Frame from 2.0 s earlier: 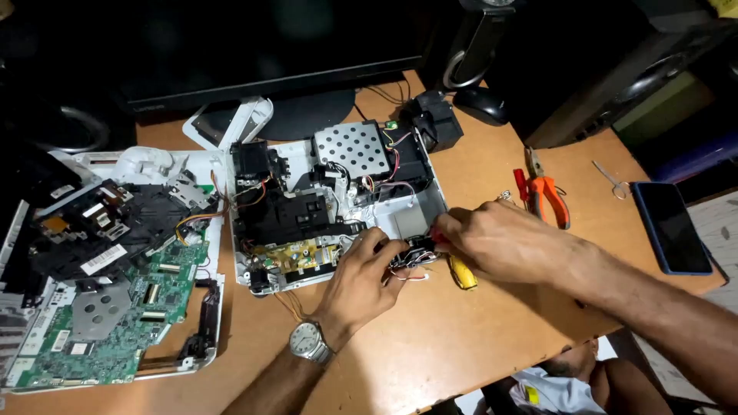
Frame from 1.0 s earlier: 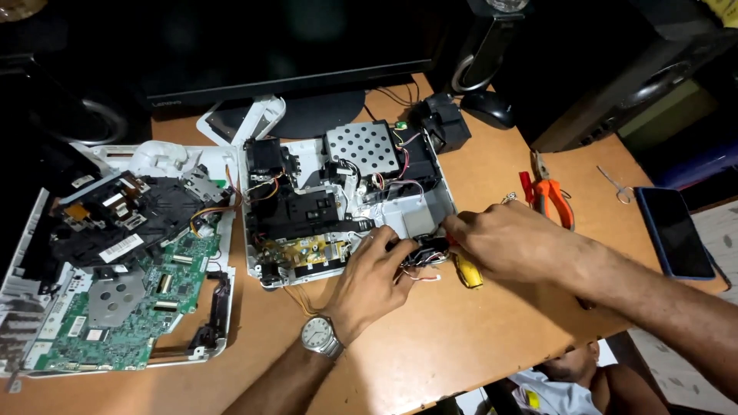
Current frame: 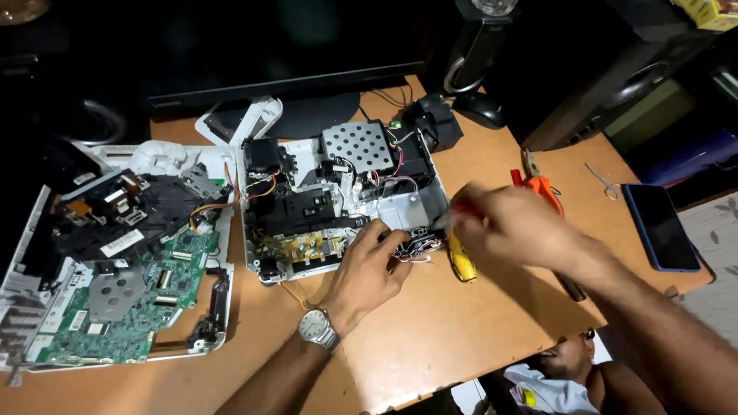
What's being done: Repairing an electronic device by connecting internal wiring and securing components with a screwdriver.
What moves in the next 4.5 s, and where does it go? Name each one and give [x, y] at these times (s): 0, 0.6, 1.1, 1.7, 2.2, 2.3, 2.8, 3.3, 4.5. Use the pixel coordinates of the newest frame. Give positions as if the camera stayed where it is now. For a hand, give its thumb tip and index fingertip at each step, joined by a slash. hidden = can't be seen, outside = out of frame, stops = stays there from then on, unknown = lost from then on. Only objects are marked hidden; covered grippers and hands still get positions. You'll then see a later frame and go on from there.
small black fan with orange lead: hidden [378, 298] [378, 298] [374, 280] [380, 294] [379, 285] [374, 239] stops
bundle of red, white and black wires: [421, 244] [411, 238] [408, 236] [421, 228] stops
left hand: [409, 259]/[408, 241] [408, 252]/[405, 221] [410, 250]/[401, 215] [374, 286]/[362, 281] [388, 308]/[372, 291] [384, 298]/[373, 281] [366, 261]/[363, 237] [373, 250]/[367, 231] [381, 245]/[376, 225]
right hand: [462, 226]/[465, 213] [472, 220]/[471, 196] [426, 245]/[421, 221] [430, 236]/[422, 218] [430, 238]/[423, 220] [430, 238]/[423, 219] [430, 236]/[424, 219] [433, 229]/[426, 214] [431, 228]/[422, 218]

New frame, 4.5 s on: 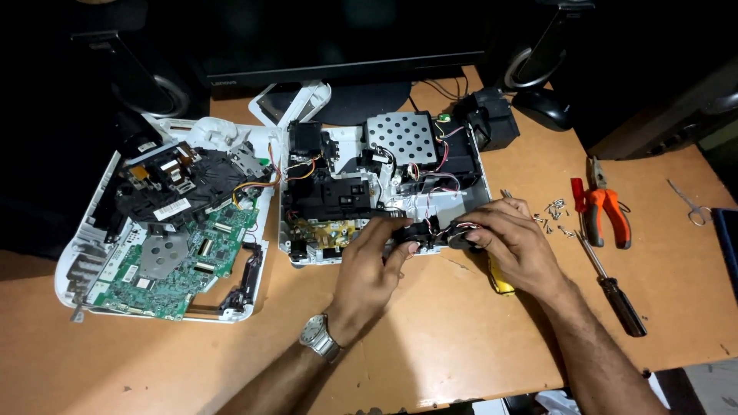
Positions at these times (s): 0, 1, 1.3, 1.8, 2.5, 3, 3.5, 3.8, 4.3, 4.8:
left hand: [413, 242]/[411, 221] [414, 243]/[420, 211] [418, 242]/[429, 228] [419, 243]/[424, 217] [406, 245]/[408, 221] [407, 245]/[408, 218] [408, 250]/[407, 227] [397, 255]/[411, 223] [403, 261]/[407, 224] [404, 264]/[406, 270]

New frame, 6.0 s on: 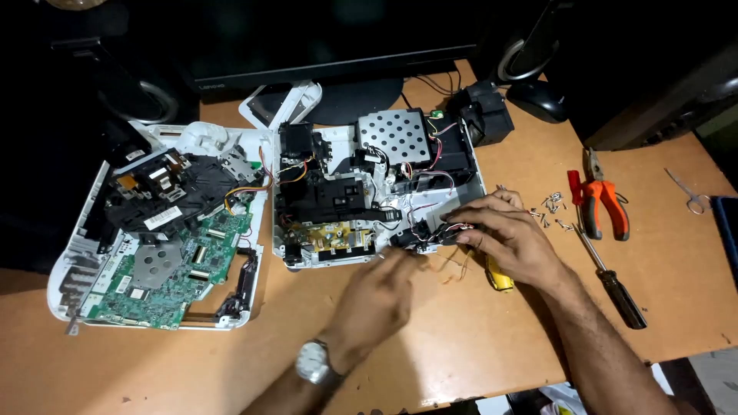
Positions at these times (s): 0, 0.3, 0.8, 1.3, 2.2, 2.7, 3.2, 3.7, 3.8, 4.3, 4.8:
left hand: [399, 279]/[425, 259] [390, 253]/[387, 242] [403, 249]/[405, 228] [403, 250]/[404, 229] [430, 257]/[417, 225] [429, 248]/[420, 227] [412, 253]/[409, 229] [411, 251]/[403, 233] stops
right hand: [461, 239]/[450, 218] [457, 239]/[449, 224] [457, 237]/[449, 221] [465, 231]/[449, 221] [468, 241]/[461, 223] [482, 208]/[479, 192] [481, 220]/[475, 201] [469, 257]/[465, 239] [466, 258]/[464, 239] [464, 259]/[460, 242] [468, 260]/[469, 240]

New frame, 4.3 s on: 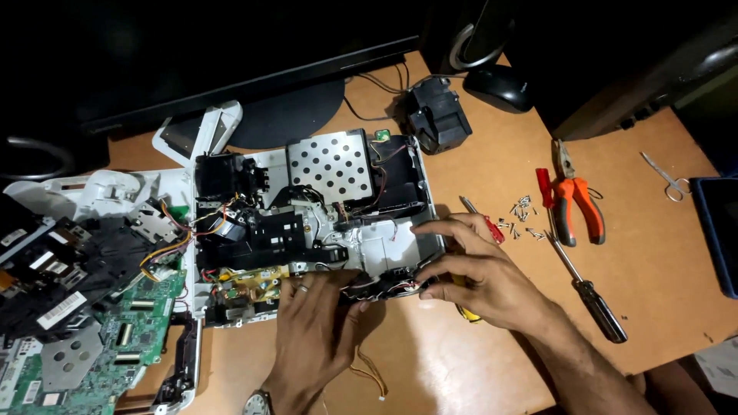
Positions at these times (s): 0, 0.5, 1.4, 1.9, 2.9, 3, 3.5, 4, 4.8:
small black fan with orange lead: [361, 288] [363, 287] [363, 286] [360, 285] [342, 290] [341, 293] stops
bundle of red, white and black wires: [399, 286] [401, 285] [403, 284] [400, 284] [378, 294] [380, 294] [383, 292] stops
left hand: [361, 303]/[354, 277] [363, 302]/[355, 282] [364, 300]/[358, 282] [362, 298]/[359, 277] [336, 307]/[347, 274] [340, 308]/[348, 283] [345, 308]/[352, 283] [338, 304]/[349, 287] [360, 330]/[361, 319]
right hand: [422, 301]/[417, 282] [427, 301]/[428, 276] [427, 299]/[419, 276] [423, 298]/[422, 276] [412, 303]/[401, 285] [408, 296]/[404, 290] [412, 298]/[407, 291] [413, 296]/[404, 284] [416, 305]/[402, 281]

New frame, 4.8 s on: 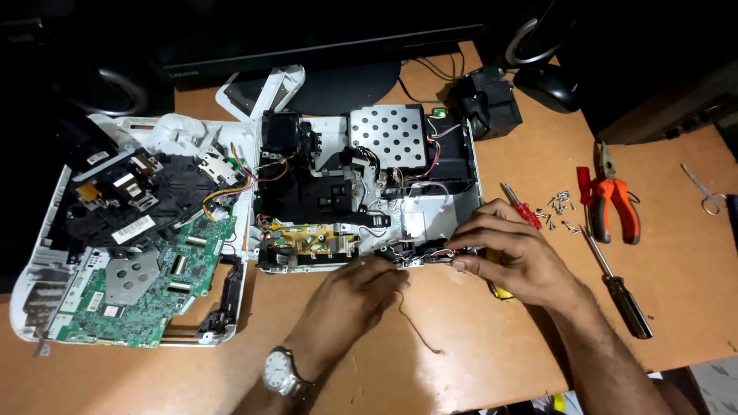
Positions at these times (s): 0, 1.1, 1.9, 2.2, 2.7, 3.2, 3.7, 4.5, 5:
small black fan with orange lead: [390, 255] [404, 249] [397, 254] [397, 253] [397, 252] [395, 253] [405, 253] hidden hidden
bundle of red, white and black wires: [432, 252] [444, 250] [455, 254] stops
left hand: [400, 288]/[403, 277] [396, 260]/[393, 249] [376, 256]/[385, 237] [376, 255]/[386, 239] [374, 255]/[382, 240] [371, 253]/[381, 240] [391, 283]/[395, 272] [458, 273]/[461, 273] [430, 281]/[430, 283]
right hand: [457, 270]/[446, 246] [462, 269]/[453, 244] [578, 207]/[571, 206] [561, 220]/[554, 210] [586, 208]/[582, 201] [558, 230]/[550, 222] [560, 216]/[552, 211] [501, 244]/[495, 246] [491, 250]/[498, 226]

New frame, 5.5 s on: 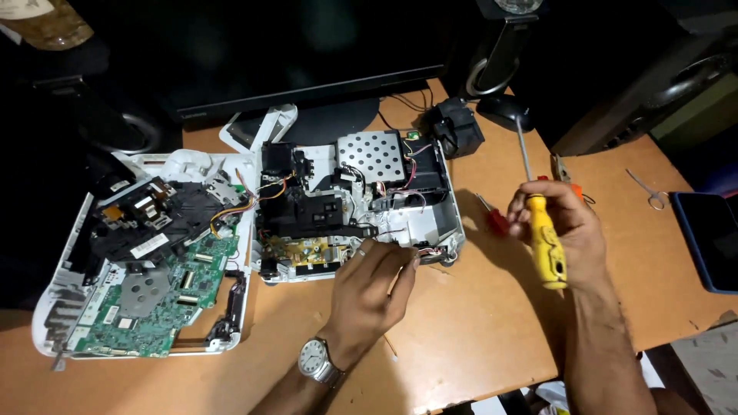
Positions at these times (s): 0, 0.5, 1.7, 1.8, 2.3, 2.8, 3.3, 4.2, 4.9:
long yellow-handled screwdriver: [542, 225] [582, 207] [567, 215] [567, 211] [558, 184] [527, 195] [487, 203] [493, 186] [483, 194]
small silver screw: [415, 254] [419, 261] [426, 260] [429, 260] hidden hidden hidden hidden hidden
left hand: [412, 259]/[412, 259] [410, 260]/[417, 255] [418, 262]/[424, 257] [419, 264]/[427, 257] [422, 261]/[425, 241] [415, 263]/[422, 247] [421, 260]/[428, 246] [460, 237]/[449, 234] [437, 256]/[430, 240]
right hand: [515, 233]/[522, 192] [547, 224]/[523, 230] [478, 248]/[466, 242] [477, 246]/[466, 242] [489, 224]/[485, 228] [468, 228]/[469, 229] [447, 242]/[460, 228] [472, 200]/[477, 173] [476, 210]/[500, 173]

